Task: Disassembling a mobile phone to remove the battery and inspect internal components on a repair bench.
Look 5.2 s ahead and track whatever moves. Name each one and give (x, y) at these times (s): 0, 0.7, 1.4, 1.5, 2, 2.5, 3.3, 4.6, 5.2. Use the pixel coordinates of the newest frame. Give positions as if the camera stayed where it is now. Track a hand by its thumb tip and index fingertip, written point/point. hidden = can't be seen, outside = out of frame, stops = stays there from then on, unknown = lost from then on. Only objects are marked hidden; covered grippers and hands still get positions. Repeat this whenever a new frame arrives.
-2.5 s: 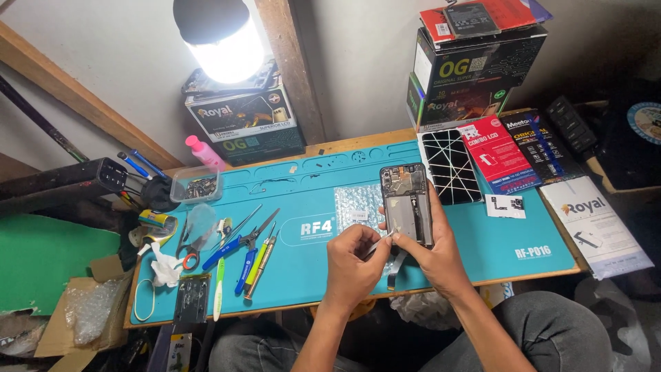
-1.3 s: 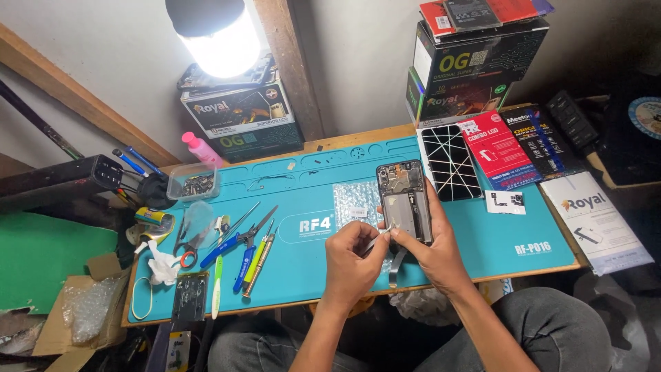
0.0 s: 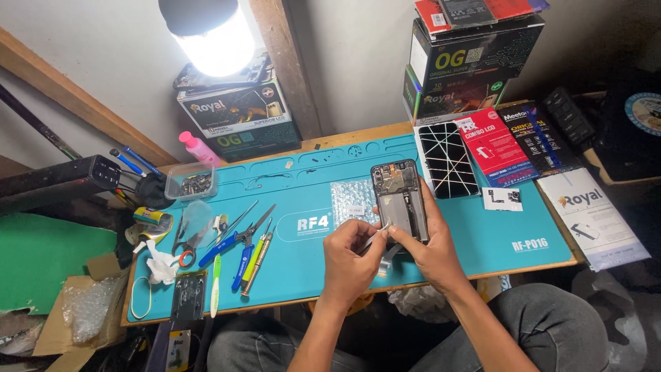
curved metal tweezers: (374, 238) (374, 238) (373, 239) (374, 239) (371, 238) (370, 237) (371, 237) (303, 248) (282, 247)
left hand: (382, 233)/(377, 240) (385, 232)/(379, 240) (386, 232)/(379, 240) (385, 233)/(378, 241) (382, 231)/(376, 240) (379, 229)/(375, 238) (382, 229)/(376, 239) (318, 229)/(320, 241) (292, 235)/(295, 235)

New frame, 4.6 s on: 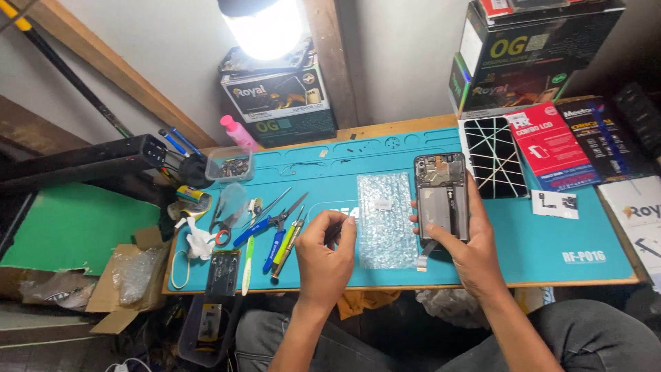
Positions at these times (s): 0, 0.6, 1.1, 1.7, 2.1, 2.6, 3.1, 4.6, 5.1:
curved metal tweezers: (335, 238) (313, 235) (395, 226) (320, 220) (308, 228) stops
left hand: (351, 220)/(352, 232) (324, 224)/(326, 224) (429, 214)/(411, 219) (322, 221)/(316, 204) (429, 206)/(430, 218) (429, 212)/(425, 227) (432, 219)/(436, 206) (420, 218)/(427, 218) (421, 214)/(424, 216)
right hand: (427, 224)/(460, 165) (422, 234)/(467, 164) (430, 232)/(474, 168) (426, 231)/(471, 170) (431, 230)/(463, 171) (435, 227)/(464, 177) (435, 227)/(464, 172) (429, 227)/(456, 176) (429, 229)/(460, 176)

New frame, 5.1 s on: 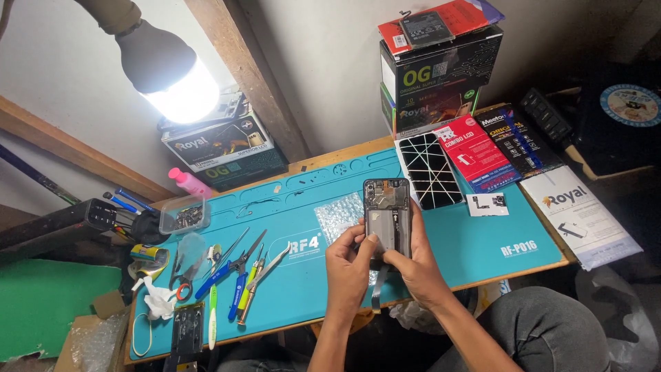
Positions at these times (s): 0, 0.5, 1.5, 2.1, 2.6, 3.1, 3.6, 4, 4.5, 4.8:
left hand: (373, 235)/(377, 236) (377, 243)/(381, 227) (382, 244)/(377, 229) (379, 246)/(372, 233) (378, 245)/(373, 232) (377, 244)/(373, 231) (369, 246)/(370, 233) (375, 243)/(366, 231) (375, 245)/(368, 233) (350, 241)/(363, 232)

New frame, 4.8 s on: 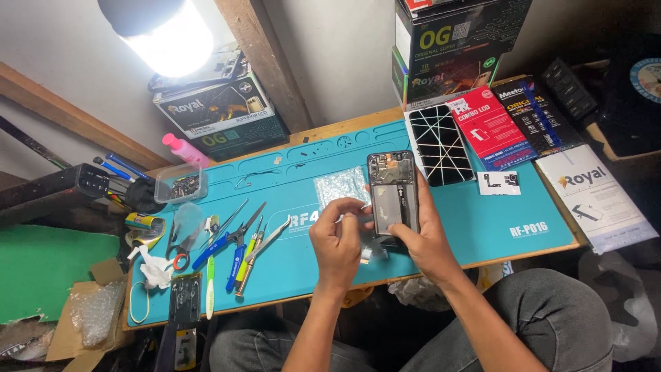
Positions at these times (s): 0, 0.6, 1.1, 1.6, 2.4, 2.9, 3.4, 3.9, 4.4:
left hand: (350, 216)/(365, 207) (300, 216)/(312, 216) (302, 226)/(311, 226) (294, 246)/(298, 241) (292, 247)/(297, 245) (328, 234)/(332, 230) (390, 213)/(388, 201) (380, 217)/(384, 207) (382, 222)/(387, 202)

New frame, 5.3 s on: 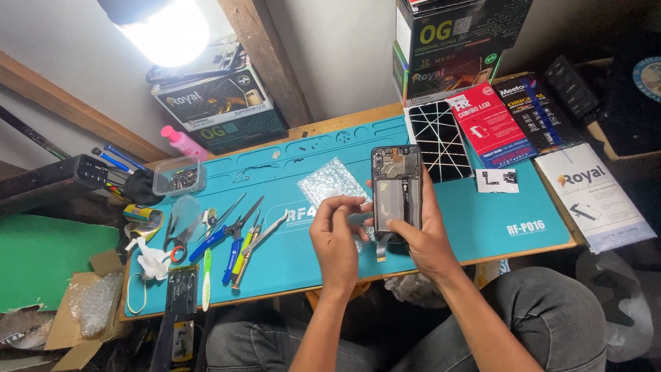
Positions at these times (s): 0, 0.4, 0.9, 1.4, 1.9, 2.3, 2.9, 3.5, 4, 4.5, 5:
opened smartphone with flex cable: (398, 191) (395, 193) (396, 195) (395, 194) (395, 193) (395, 193) (393, 195) (389, 197) (390, 197) (394, 197) (384, 204)
left hand: (343, 208)/(360, 199) (369, 204)/(361, 199) (384, 214)/(383, 197) (385, 221)/(382, 198) (384, 223)/(381, 200) (381, 222)/(381, 196) (314, 215)/(323, 215) (284, 239)/(295, 235) (278, 245)/(295, 247) (297, 237)/(294, 216) (372, 204)/(358, 187)
right hand: (385, 224)/(418, 155) (383, 225)/(418, 156) (386, 222)/(411, 158) (383, 228)/(415, 159) (383, 230)/(414, 159) (384, 228)/(415, 159) (381, 228)/(411, 156) (380, 227)/(405, 152) (382, 226)/(408, 155) (380, 217)/(407, 157) (372, 229)/(398, 164)

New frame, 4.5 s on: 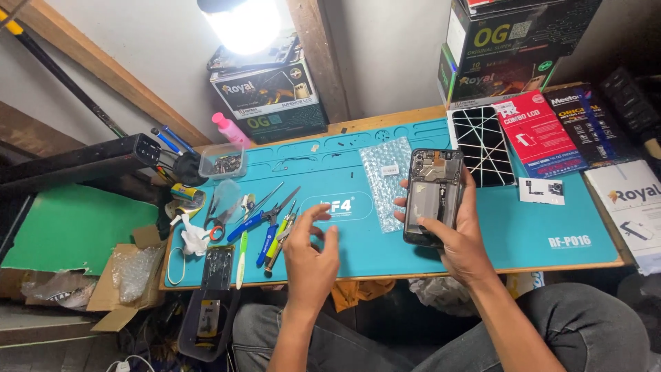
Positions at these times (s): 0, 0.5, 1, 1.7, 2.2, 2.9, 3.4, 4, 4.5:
opened smartphone with flex cable: (433, 197) (421, 203) (418, 208) stops
left hand: (332, 227)/(331, 207) (410, 202)/(396, 184) (404, 204)/(403, 202) (402, 198)/(401, 208) (401, 199)/(406, 202) (401, 208)/(405, 206) (405, 207)/(410, 195) (393, 201)/(387, 173) (401, 206)/(396, 161)
right hand: (418, 215)/(450, 158) (406, 227)/(438, 165) (406, 227)/(432, 167) (407, 222)/(427, 168) (406, 222)/(427, 169) (400, 232)/(424, 171) stops

